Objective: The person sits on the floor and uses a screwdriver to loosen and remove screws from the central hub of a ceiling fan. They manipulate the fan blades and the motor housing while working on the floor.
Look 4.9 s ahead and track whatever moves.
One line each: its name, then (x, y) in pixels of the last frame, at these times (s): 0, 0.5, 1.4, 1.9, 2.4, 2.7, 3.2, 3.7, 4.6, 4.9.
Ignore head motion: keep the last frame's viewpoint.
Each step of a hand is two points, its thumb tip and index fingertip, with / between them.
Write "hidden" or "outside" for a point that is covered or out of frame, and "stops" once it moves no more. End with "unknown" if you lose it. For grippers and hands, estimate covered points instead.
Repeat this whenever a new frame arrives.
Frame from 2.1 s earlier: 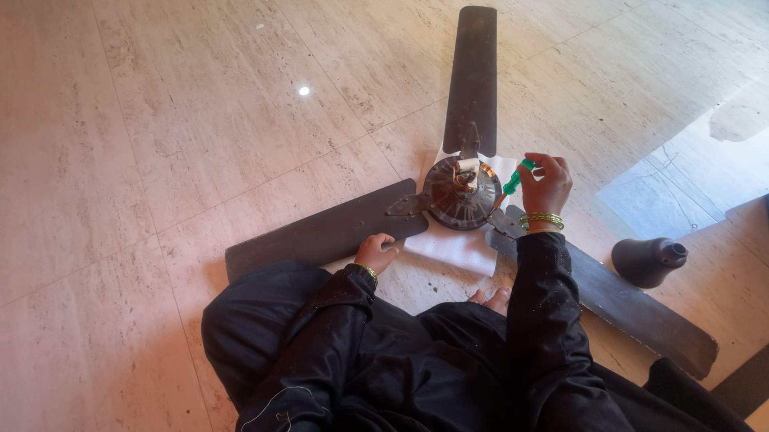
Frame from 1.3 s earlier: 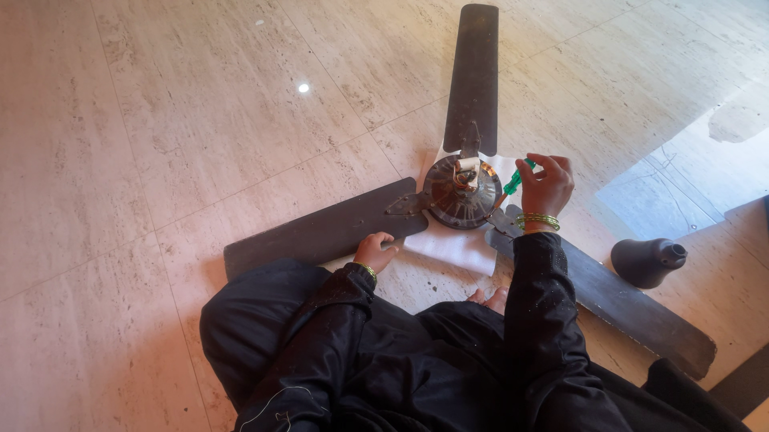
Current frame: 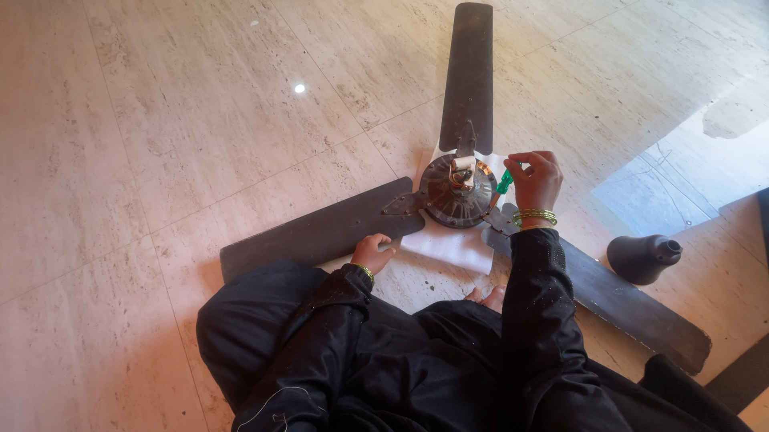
right hand: (507, 159)/(512, 154) (514, 158)/(521, 156) (515, 159)/(525, 157) (518, 157)/(522, 153) (519, 158)/(524, 149) (514, 160)/(527, 159) (533, 165)/(523, 161) (511, 156)/(497, 180) (511, 165)/(518, 164) (504, 171)/(509, 158)

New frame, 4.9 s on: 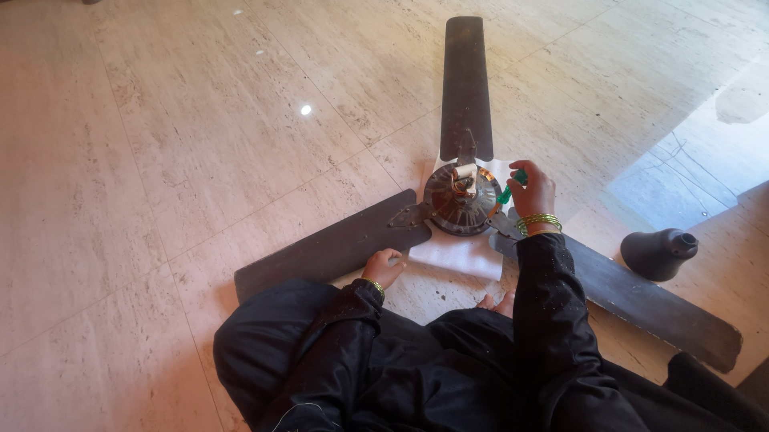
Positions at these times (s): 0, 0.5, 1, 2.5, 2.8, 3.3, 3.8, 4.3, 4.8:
green-handled screwdriver: (506, 196) (514, 178) (524, 184) (505, 188) (519, 188) (526, 188) (515, 184) (514, 176) (515, 185)
left hand: (404, 264)/(398, 254) (403, 265)/(398, 256) (403, 265)/(398, 256) (403, 265)/(399, 256) (410, 262)/(407, 253) (484, 275)/(484, 251) (503, 276)/(497, 251) (477, 274)/(485, 263) (461, 275)/(463, 275)
right hand: (507, 177)/(512, 163) (520, 162)/(528, 152) (529, 167)/(537, 156) (499, 178)/(507, 168) (523, 171)/(533, 158) (536, 162)/(542, 157) (516, 163)/(520, 160) (504, 168)/(507, 166) (515, 163)/(517, 159)

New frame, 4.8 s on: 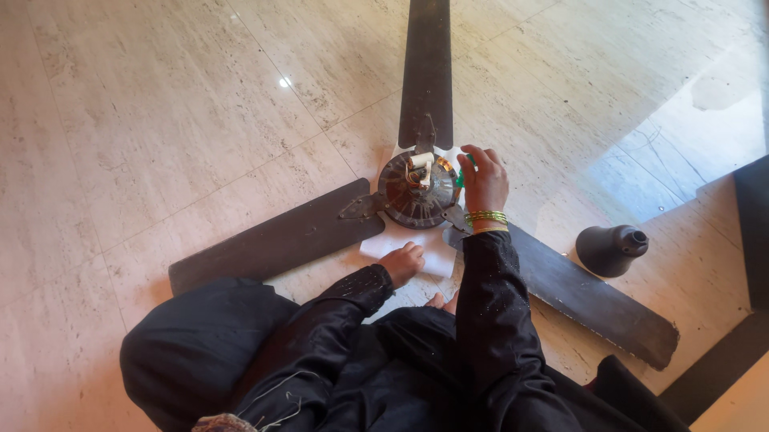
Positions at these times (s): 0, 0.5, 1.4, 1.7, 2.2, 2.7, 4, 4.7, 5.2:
green-handled screwdriver: (461, 178) (471, 180) (467, 180) (470, 183) (469, 197) (468, 195) (472, 185) (479, 182) (445, 175)
left hand: (412, 267)/(414, 267) (400, 292)/(423, 265) (417, 299)/(412, 297) (383, 292)/(380, 292) (356, 236)/(365, 212) (347, 239)/(360, 213) (348, 242)/(356, 212) stops
right hand: (462, 154)/(464, 150) (481, 148)/(482, 148) (472, 153)/(472, 148) (486, 155)/(476, 153) (491, 167)/(483, 186) (485, 169)/(476, 181) (487, 170)/(476, 166) (498, 165)/(494, 154) (438, 175)/(434, 162)

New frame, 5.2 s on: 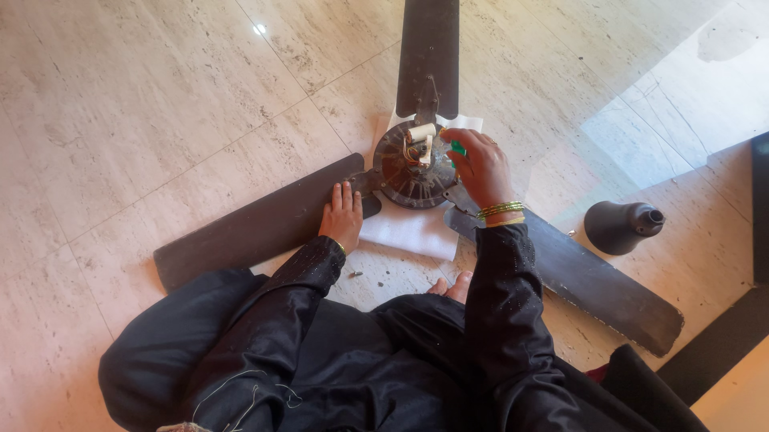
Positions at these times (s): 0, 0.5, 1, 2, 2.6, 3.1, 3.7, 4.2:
green-handled screwdriver: (458, 151) (475, 165) (499, 176) (468, 175) (473, 164) (468, 163) stops
left hand: (349, 225)/(355, 191) (349, 225)/(355, 192) (348, 225)/(355, 190) (350, 225)/(356, 193) (351, 224)/(358, 195) (358, 222)/(349, 192) (343, 230)/(334, 209) (351, 239)/(338, 213)
right hand: (449, 151)/(446, 136) (479, 162)/(476, 151) (517, 189)/(513, 172) (477, 153)/(465, 155) (490, 131)/(478, 139) (475, 137)/(498, 151) (474, 139)/(491, 142) (476, 134)/(494, 142)

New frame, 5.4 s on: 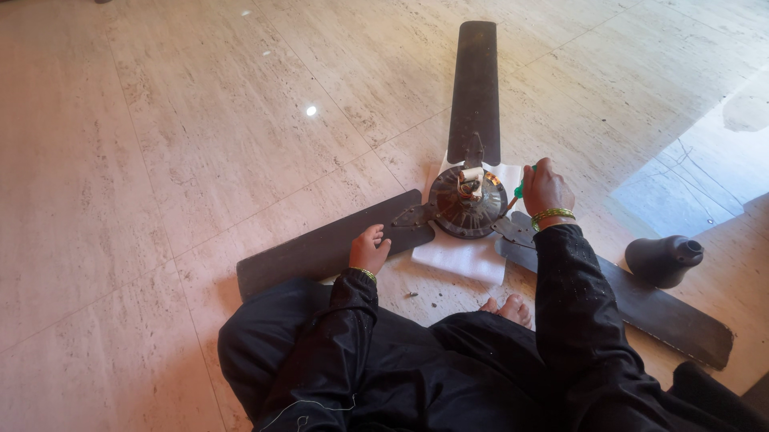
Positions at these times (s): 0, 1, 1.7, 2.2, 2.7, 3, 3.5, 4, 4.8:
left hand: (388, 241)/(381, 226) (396, 248)/(390, 235) (406, 278)/(396, 252) (405, 277)/(389, 243) (405, 279)/(392, 250) (405, 281)/(391, 250) (404, 279)/(390, 248) (409, 279)/(401, 255) (408, 279)/(401, 254)
right hand: (526, 165)/(538, 174) (528, 174)/(531, 176) (511, 181)/(518, 177) (529, 163)/(540, 171) (527, 178)/(534, 178) (531, 165)/(542, 176) (530, 171)/(531, 175) (524, 165)/(531, 173) (529, 159)/(542, 169)

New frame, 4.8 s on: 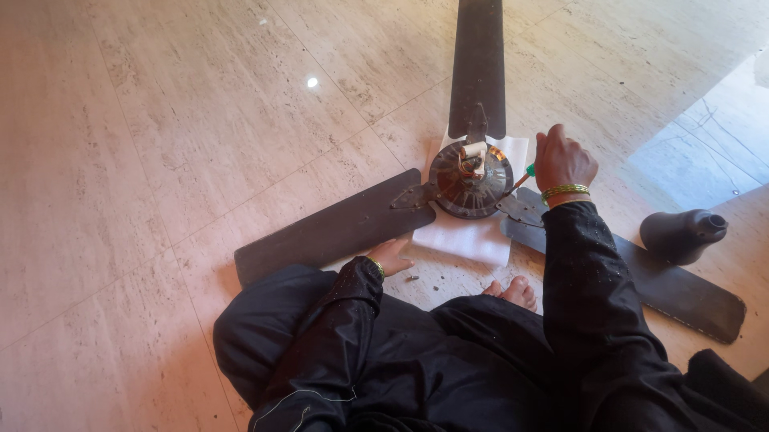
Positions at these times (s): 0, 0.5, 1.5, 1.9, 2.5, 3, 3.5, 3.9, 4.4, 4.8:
green-handled screwdriver: (529, 172) (530, 169) (529, 160) (527, 164) (523, 168) (528, 166) (531, 168) (528, 165) (540, 155) (591, 151)
right hand: (539, 134)/(553, 145) (541, 139)/(548, 142) (542, 141)/(546, 127) (534, 140)/(545, 134) (528, 143)/(534, 142) (529, 144)/(544, 141) (543, 139)/(553, 139) (538, 140)/(546, 135) (538, 160)/(545, 150) (558, 190)/(563, 185)

